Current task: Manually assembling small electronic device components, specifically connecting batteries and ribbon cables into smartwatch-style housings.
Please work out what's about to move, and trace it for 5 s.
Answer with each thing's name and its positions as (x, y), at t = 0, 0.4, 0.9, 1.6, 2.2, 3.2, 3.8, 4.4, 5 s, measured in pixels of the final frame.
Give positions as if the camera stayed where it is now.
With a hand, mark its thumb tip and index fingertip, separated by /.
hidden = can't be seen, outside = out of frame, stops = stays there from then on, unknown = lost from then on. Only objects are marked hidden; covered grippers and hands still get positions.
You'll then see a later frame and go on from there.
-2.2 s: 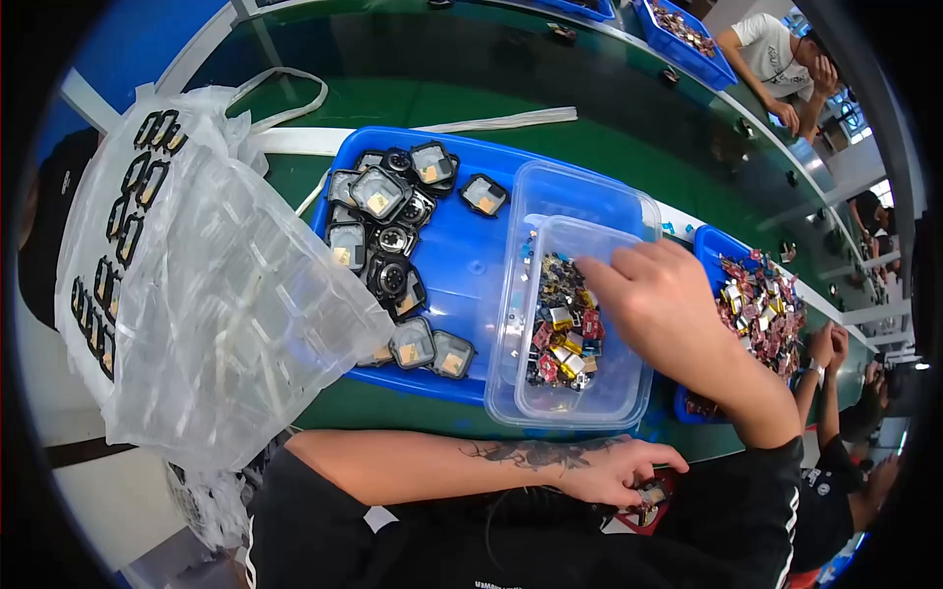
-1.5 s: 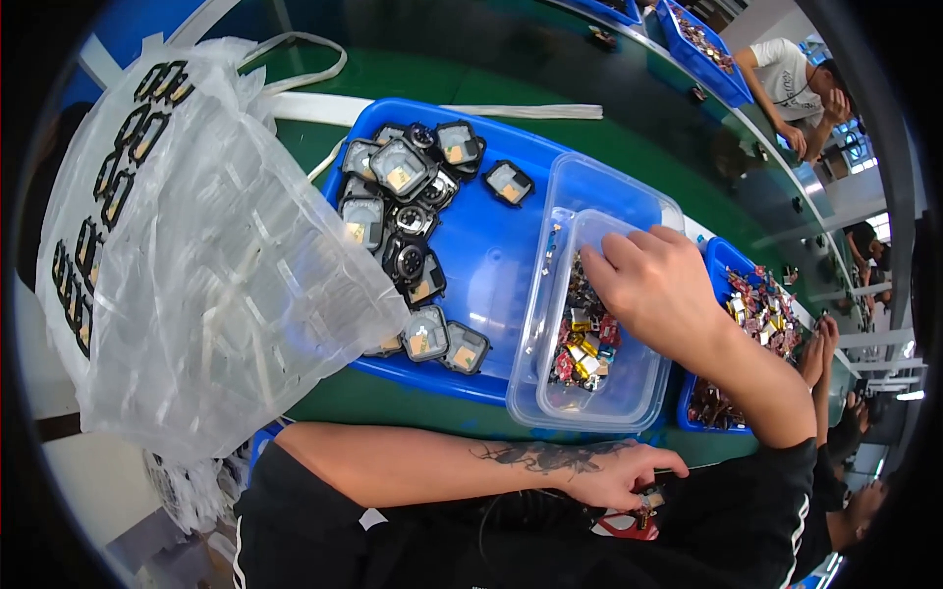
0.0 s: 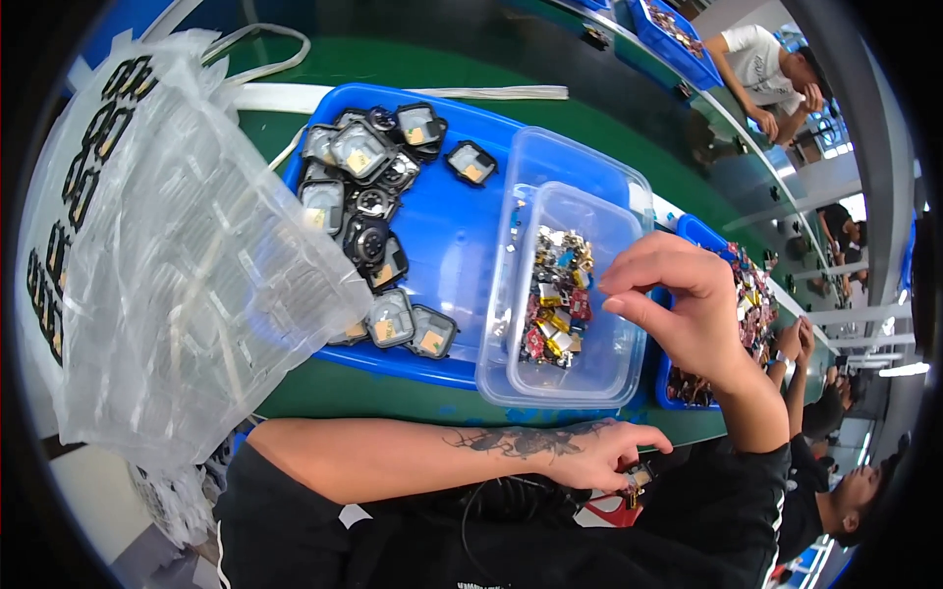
black watch housing with wired board and battery: (635, 480) (658, 407) (695, 396) (677, 410) (667, 403) (655, 408) (658, 402) (663, 405) (684, 432)
left hand: (626, 485)/(665, 446) (645, 427)/(667, 371) (683, 413)/(710, 360) (677, 425)/(700, 401) (679, 412)/(690, 392) (666, 408)/(677, 384) (673, 408)/(680, 387) (676, 407)/(683, 391) (675, 416)/(693, 403)
right hand: (609, 304)/(608, 290) (714, 399)/(725, 390) (703, 416)/(725, 413) (695, 415)/(709, 408) (680, 409)/(698, 394) (674, 394)/(688, 386) (688, 396)/(692, 395) (685, 400)/(701, 396) (687, 403)/(702, 400)

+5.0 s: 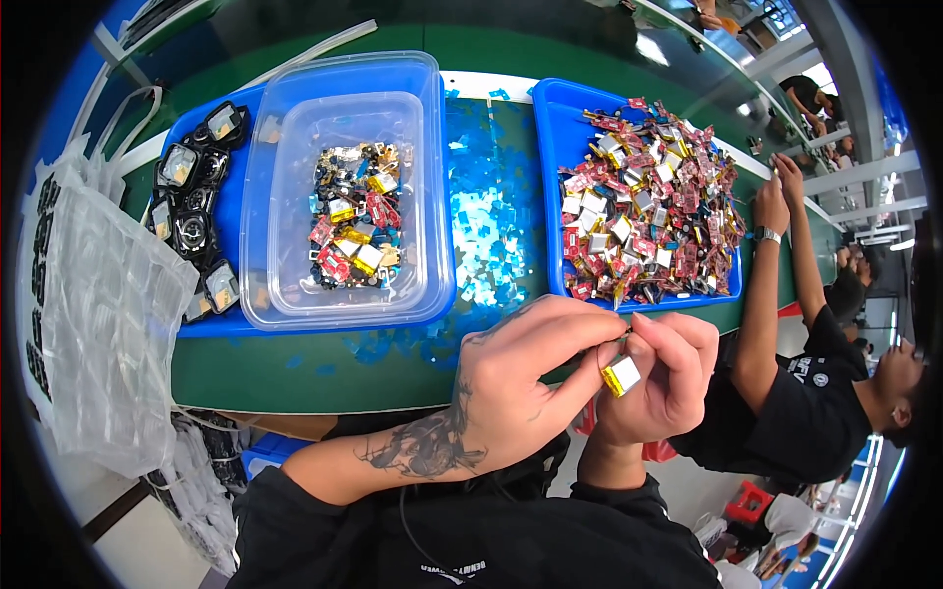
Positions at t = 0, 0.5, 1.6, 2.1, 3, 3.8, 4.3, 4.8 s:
black watch housing with wired board and battery: (619, 371) (621, 394) (614, 406) (608, 400) (557, 345) (568, 306) (568, 310) (566, 320)
left hand: (600, 348)/(617, 324) (593, 359)/(624, 343) (590, 368)/(621, 350) (583, 361)/(618, 347) (573, 371)/(568, 252) (544, 337)/(562, 263) (559, 350)/(567, 274) (552, 354)/(569, 289)
right hand: (621, 326)/(637, 318) (636, 337)/(633, 326) (635, 349)/(635, 344) (634, 366)/(626, 350) (591, 363)/(604, 337) (590, 328)/(603, 318) (573, 331)/(598, 319) (574, 345)/(592, 304)

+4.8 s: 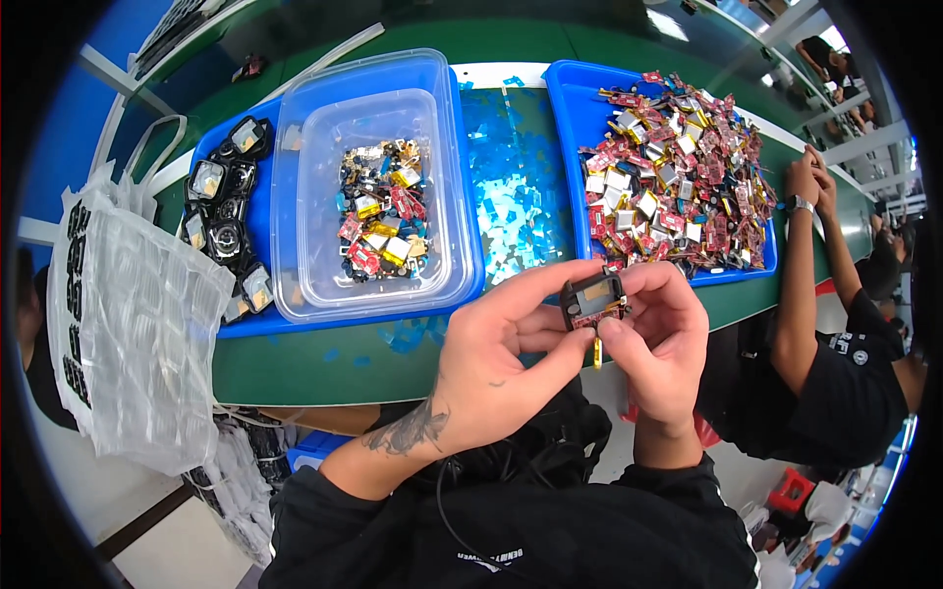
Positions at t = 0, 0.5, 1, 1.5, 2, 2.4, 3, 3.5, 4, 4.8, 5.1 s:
black watch housing with wired board and battery: (594, 299) (605, 191) (494, 18) (656, 9) stops
black square watch housing: hidden hidden hidden hidden hidden hidden hidden hidden hidden (360, 161) (498, 183)
red circuit board with battery: hidden hidden hidden hidden hidden hidden hidden hidden hidden (770, 219) (668, 194)
left hand: (579, 333)/(593, 266) (475, 382)/(469, 304) unknown
right hand: (602, 323)/(619, 281) (622, 214)/(636, 181) (526, 40)/(527, 35) outside (785, 296)/(792, 245) (746, 360)/(751, 324) (680, 410)/(673, 381) (700, 266)/(709, 248) (746, 182)/(758, 165) (767, 171)/(774, 172) (671, 169)/(677, 173)

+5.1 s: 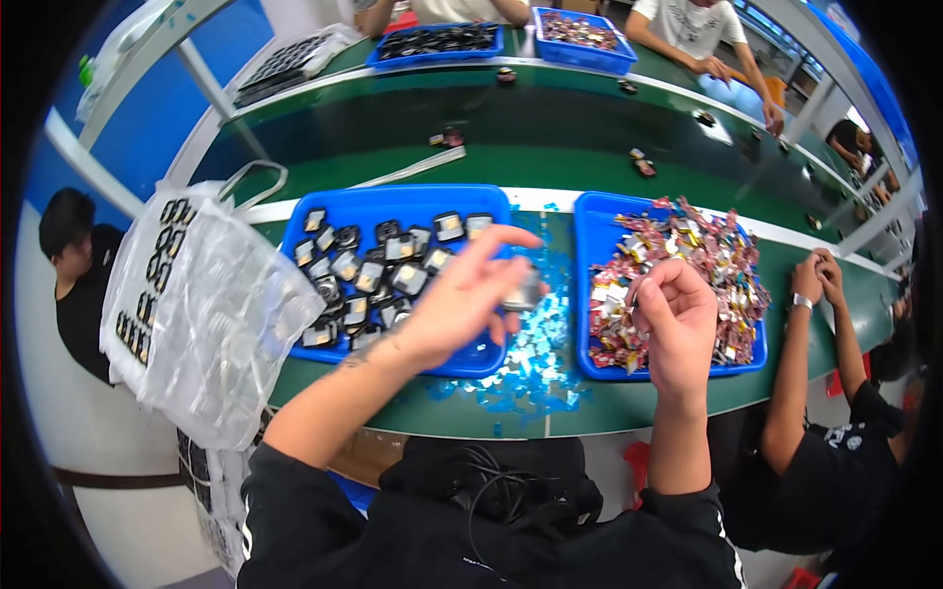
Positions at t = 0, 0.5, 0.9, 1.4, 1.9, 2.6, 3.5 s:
black square watch housing: (520, 289) (502, 317) (488, 305) (484, 281) (494, 306) (532, 307) (534, 308)
red circuit board with battery: (637, 302) (534, 302) (522, 289) (543, 304) (540, 358) (530, 324) (525, 336)
left hand: (525, 263)/(535, 249) (542, 319)/(540, 307) (528, 304)/(538, 307) (504, 299)/(503, 253) (500, 310)/(503, 289) (518, 323)/(534, 294) (523, 339)/(541, 298)
right hand: (640, 284)/(645, 286) (548, 294)/(559, 291) (561, 316)/(560, 308) (596, 307)/(589, 304) (539, 373)/(543, 361) (545, 340)/(547, 324) (543, 327)/(542, 317)

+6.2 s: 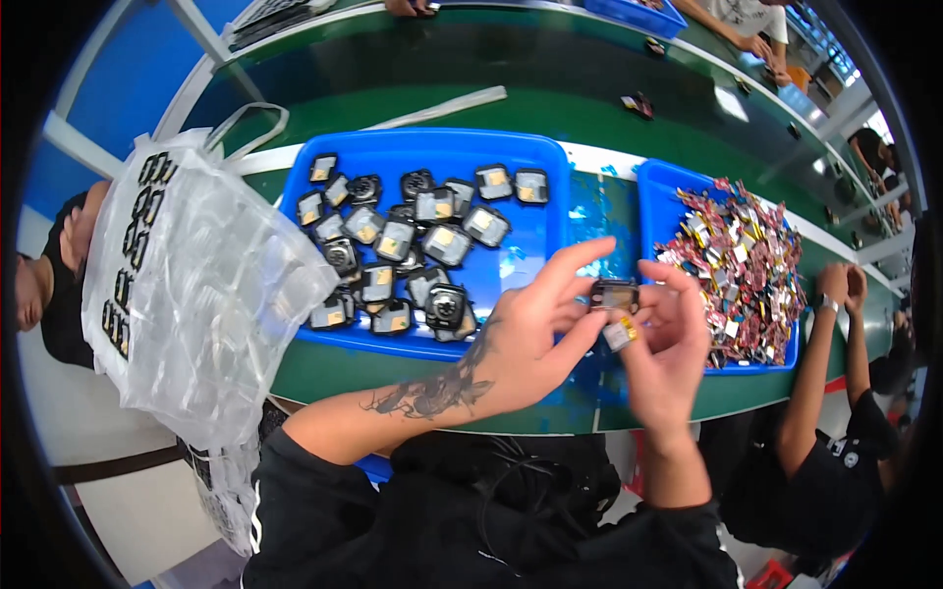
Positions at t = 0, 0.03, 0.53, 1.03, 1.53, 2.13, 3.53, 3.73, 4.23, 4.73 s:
black square watch housing: (613, 294) (617, 288) (596, 124) (657, 128) stops
red circuit board with battery: (619, 327) (624, 319) (603, 110) (669, 125) stops
black square watch housing: hidden hidden hidden (546, 279) (536, 262) (591, 283) (589, 277) (598, 276) stops
red circuit board with battery: hidden hidden hidden hidden hidden (606, 335) (601, 307) (593, 310) (593, 321) (583, 326)
left hand: (596, 318)/(608, 258) (580, 296)/(587, 245) (501, 254)/(475, 213) (544, 280)/(548, 261) (547, 246)/(557, 221) (614, 360)/(626, 319) (579, 304)/(592, 225) (588, 307)/(604, 250) (588, 312)/(608, 249) (581, 311)/(603, 257)
right hand: (612, 317)/(643, 266) (622, 296)/(649, 245) (596, 136)/(616, 121) (801, 232)/(802, 233) (804, 263)/(802, 256) (659, 334)/(666, 320) (610, 308)/(607, 283) (604, 308)/(609, 291) (605, 301)/(612, 292) (607, 303)/(615, 301)

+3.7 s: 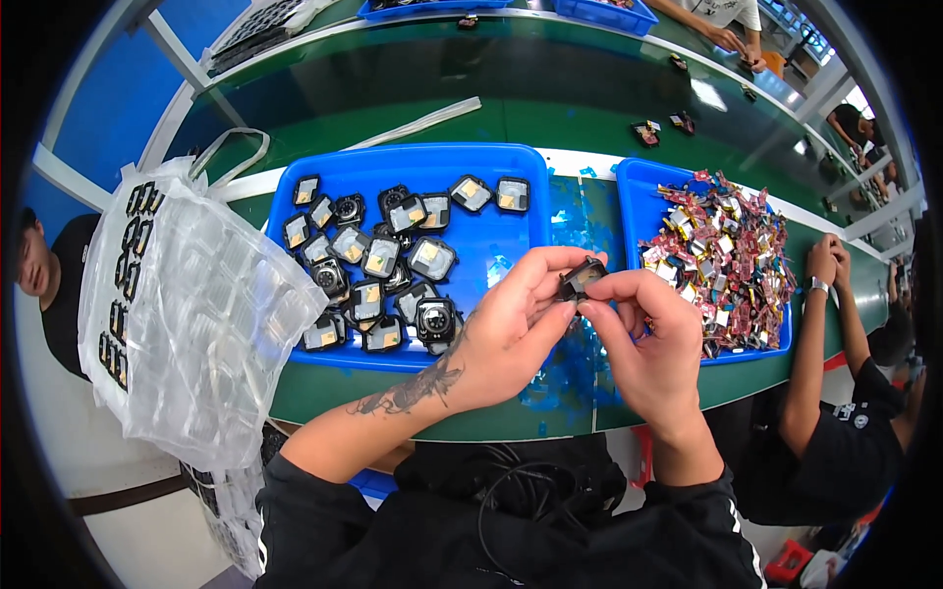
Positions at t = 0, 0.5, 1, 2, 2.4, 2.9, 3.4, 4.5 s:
black square watch housing: (584, 278) (590, 278) (586, 283) (583, 285) (585, 307) (590, 312) (592, 314) (621, 248)
red circuit board with battery: (581, 312) (582, 323) (572, 329) (600, 332) (606, 351) (590, 322) (589, 324) hidden
left hand: (575, 310)/(588, 252) (576, 315)/(591, 251) (569, 314)/(587, 259) (572, 328)/(604, 294) (581, 342)/(594, 323) (584, 341)/(606, 294) (582, 338)/(610, 295) (618, 274)/(612, 230)
right hand: (591, 309)/(595, 292) (593, 303)/(599, 293) (594, 304)/(602, 301) (618, 330)/(614, 311) (615, 334)/(619, 322) (607, 329)/(638, 300) (608, 331)/(635, 296) (632, 269)/(637, 224)

